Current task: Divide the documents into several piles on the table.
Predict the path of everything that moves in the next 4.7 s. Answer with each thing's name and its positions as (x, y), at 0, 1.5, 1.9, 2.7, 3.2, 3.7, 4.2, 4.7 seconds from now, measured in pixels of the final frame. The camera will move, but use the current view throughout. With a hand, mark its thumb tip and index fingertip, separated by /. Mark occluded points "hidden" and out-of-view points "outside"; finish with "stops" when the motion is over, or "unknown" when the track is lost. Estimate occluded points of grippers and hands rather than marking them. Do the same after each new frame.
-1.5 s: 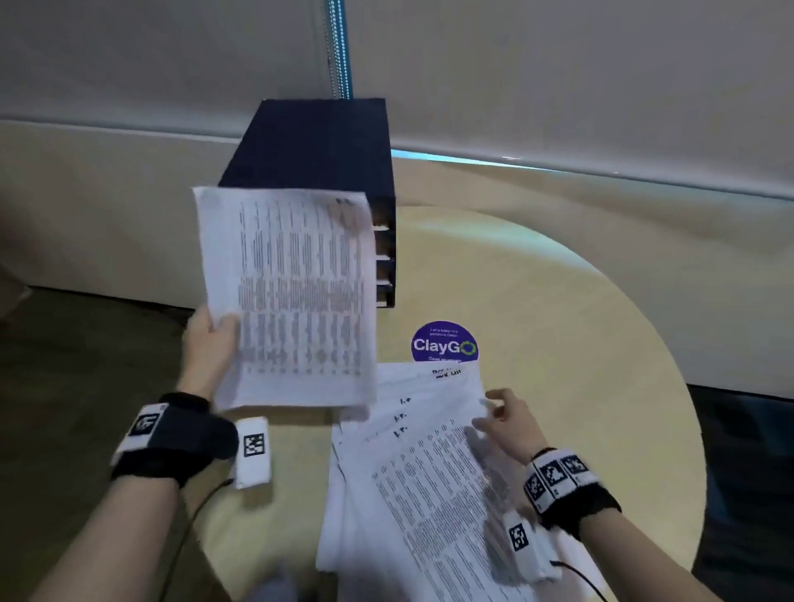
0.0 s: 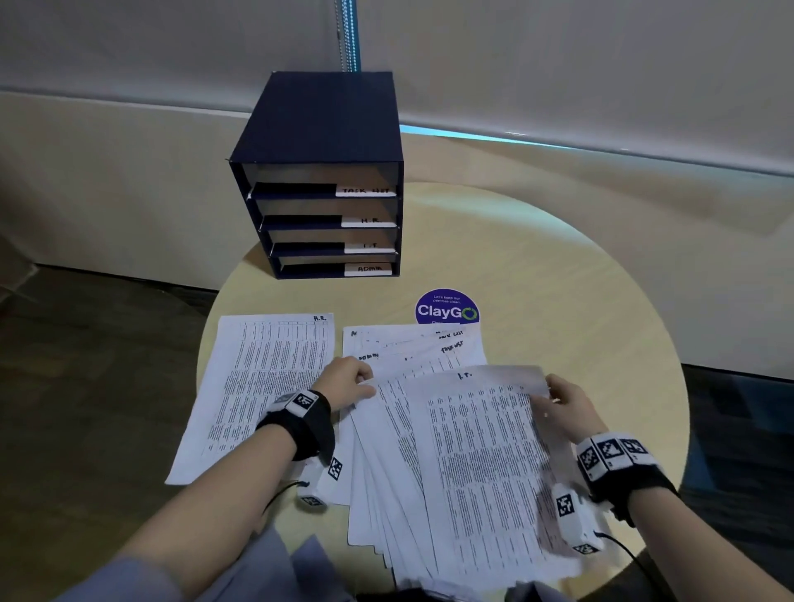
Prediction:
loose stack of printed documents: (459, 465) (447, 469) (448, 468) (447, 474) (460, 524) (447, 465) stops
printed sheet marked I.T.: hidden hidden hidden (399, 329) (415, 384) (451, 469) (456, 482) (455, 483)
left hand: (373, 391)/(367, 389) (373, 393)/(391, 392) (367, 392)/(368, 384) (332, 290)/(339, 290) (328, 314)/(339, 314) (391, 370)/(393, 385) (379, 389)/(368, 388) (397, 388)/(400, 388)
right hand: (532, 398)/(531, 398) (485, 397)/(490, 376) (490, 398)/(492, 402) (481, 393)/(476, 392) (487, 400)/(485, 401) (489, 398)/(484, 398) (498, 409)/(490, 407) (495, 407)/(488, 403)

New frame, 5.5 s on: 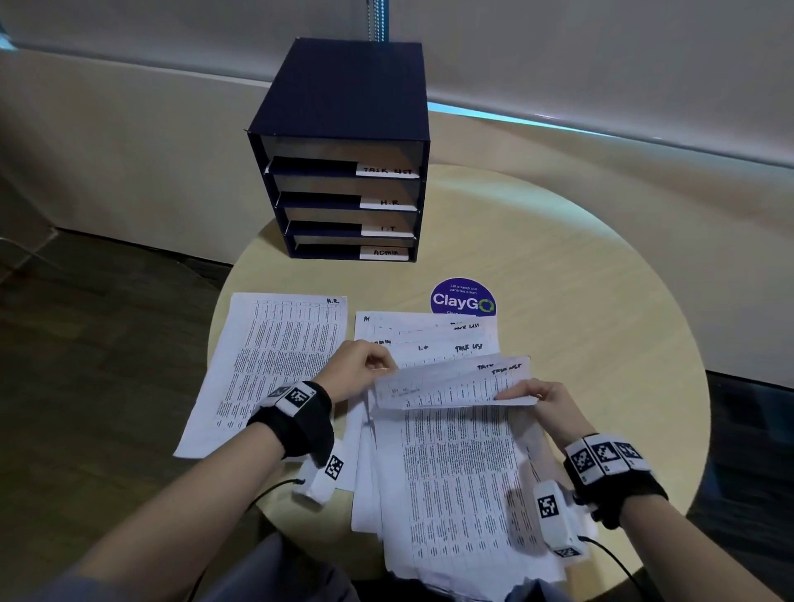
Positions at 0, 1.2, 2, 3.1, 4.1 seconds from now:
left hand: (390, 375)/(393, 375) (410, 384)/(409, 385) (400, 348)/(386, 350) (399, 371)/(403, 375) (380, 344)/(381, 344)
right hand: (509, 405)/(501, 403) (511, 401)/(510, 386) (510, 403)/(505, 402) (498, 368)/(496, 376) (502, 399)/(499, 393)

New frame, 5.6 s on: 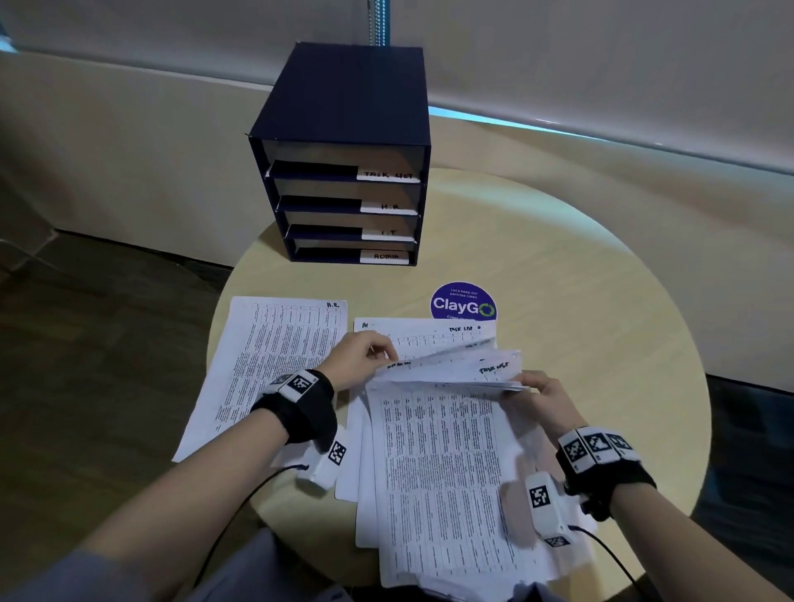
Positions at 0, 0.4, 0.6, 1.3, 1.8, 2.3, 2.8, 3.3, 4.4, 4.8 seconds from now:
loose stack of printed documents: (447, 465) (444, 466) (445, 468) (447, 467) (450, 488) (451, 467) (456, 471) (453, 466) stops
printed sheet marked I.T.: hidden hidden (435, 360) (438, 322) (391, 300) (450, 454) (457, 477) (453, 468) stops
left hand: (387, 362)/(394, 364) (405, 364)/(405, 368) (392, 355)/(390, 343) (387, 288)/(385, 287) (279, 235)/(283, 247) (388, 363)/(390, 370) (386, 363)/(382, 358) (405, 359)/(406, 362) (406, 344)/(408, 347) (408, 371)/(410, 372)
right hand: (500, 396)/(500, 394) (498, 397)/(498, 395) (501, 398)/(500, 395) (506, 392)/(495, 392) (503, 390)/(498, 392) (497, 373)/(494, 380) (516, 415)/(504, 408) (507, 399)/(504, 397) (504, 397)/(505, 396) (501, 395)/(498, 389)

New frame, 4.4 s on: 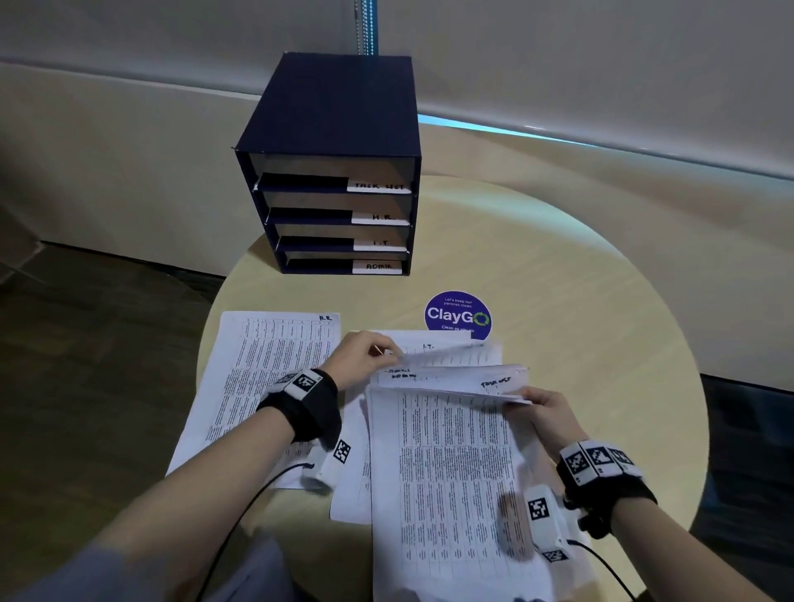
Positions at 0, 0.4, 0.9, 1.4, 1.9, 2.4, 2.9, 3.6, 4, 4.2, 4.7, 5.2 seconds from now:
loose stack of printed documents: (449, 478) (449, 482) (453, 479) (453, 479) (456, 520) (455, 490) (452, 459) stops
printed sheet marked I.T.: (450, 484) (450, 485) (453, 481) (452, 476) (452, 514) hidden hidden hidden hidden hidden hidden hidden
printed papers marked I.T.: (428, 344) (428, 344) (421, 349) (432, 317) (397, 357) (441, 458) (459, 399) (437, 302) (425, 282) (436, 282) (506, 286) (470, 263)
left hand: (400, 358)/(402, 361) (403, 386)/(404, 387) (381, 349)/(390, 345) (393, 297)/(396, 296) (325, 263)/(326, 269) (407, 364)/(401, 358) (414, 314)/(392, 285) (385, 304)/(356, 287) (392, 324)/(374, 319) (390, 324)/(375, 316) (409, 365)/(406, 364) (413, 402)/(405, 384)
right hand: (501, 409)/(502, 409) (497, 407)/(495, 403) (500, 408)/(500, 406) (497, 402)/(495, 403) (500, 400)/(496, 406) (502, 382)/(510, 389) (512, 377)/(509, 359) (474, 311)/(479, 301) (448, 315)/(463, 317) (462, 349)/(463, 349) (540, 335)/(537, 333) (516, 334)/(534, 318)

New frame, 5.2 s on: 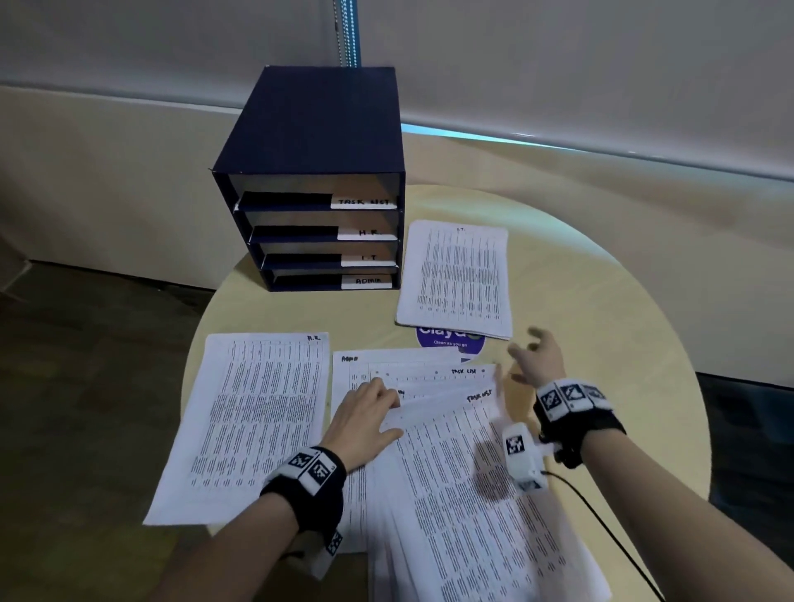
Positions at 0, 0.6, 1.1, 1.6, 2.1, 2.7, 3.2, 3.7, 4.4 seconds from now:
loose stack of printed documents: (462, 490) (462, 490) (462, 526) (464, 527) (448, 528) (460, 532) (461, 535) (476, 597) (457, 539)
printed sheet marked Task List: hidden hidden hidden hidden (439, 408) (442, 409) (422, 374) (426, 452) (457, 547)
left hand: (405, 424)/(397, 405) (396, 399)/(390, 402) (368, 390)/(387, 386) (382, 419)/(375, 410) (387, 442)/(385, 440) (388, 420)/(388, 410) (364, 326)/(369, 323) (333, 354)/(343, 360) (360, 392)/(365, 395)
right hand: (510, 349)/(528, 331) (510, 416)/(510, 422) (526, 459)/(524, 463) (522, 453)/(520, 458) (493, 449)/(500, 454) (502, 456)/(506, 453) (498, 446)/(494, 457) (509, 447)/(507, 454) (498, 478)/(496, 473)

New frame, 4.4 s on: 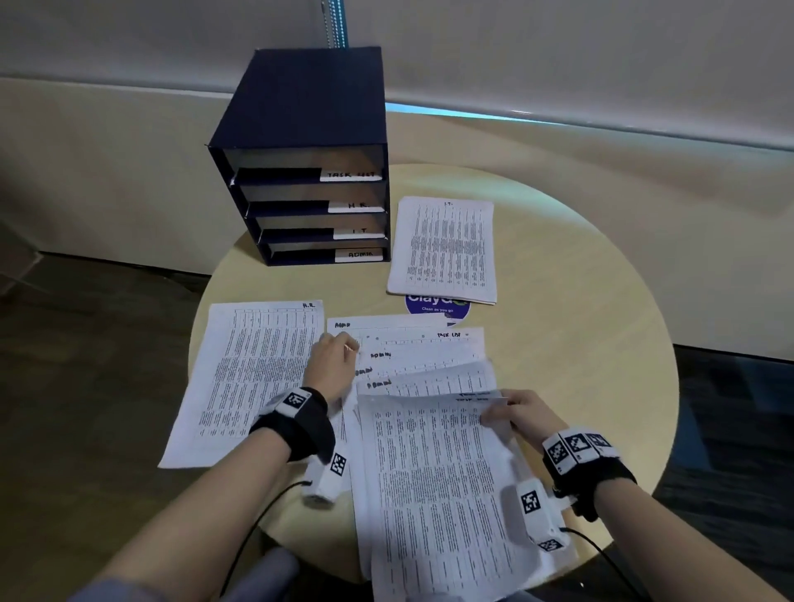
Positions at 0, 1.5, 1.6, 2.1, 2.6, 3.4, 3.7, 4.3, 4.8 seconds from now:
loose stack of printed documents: (440, 478) (440, 477) (440, 476) (441, 477) (445, 493) (442, 472) (442, 473) (443, 468) (445, 467)
printed sheet marked Task List: (422, 357) (422, 357) (426, 361) (417, 340) (372, 303) (442, 470) (442, 473) (447, 461) (447, 462)
left hand: (352, 351)/(356, 354) (370, 363)/(372, 356) (377, 364)/(371, 346) (373, 327)/(373, 331) (280, 243)/(281, 248) (364, 349)/(376, 344) (380, 360)/(372, 356) (369, 371)/(376, 373) (367, 367)/(369, 363)
right hand: (477, 422)/(476, 418) (483, 409)/(481, 413) (484, 409)/(482, 413) (479, 402)/(473, 398) (485, 389)/(476, 395) (487, 412)/(481, 406) (492, 413)/(487, 410) (493, 401)/(488, 394) (489, 404)/(486, 403)

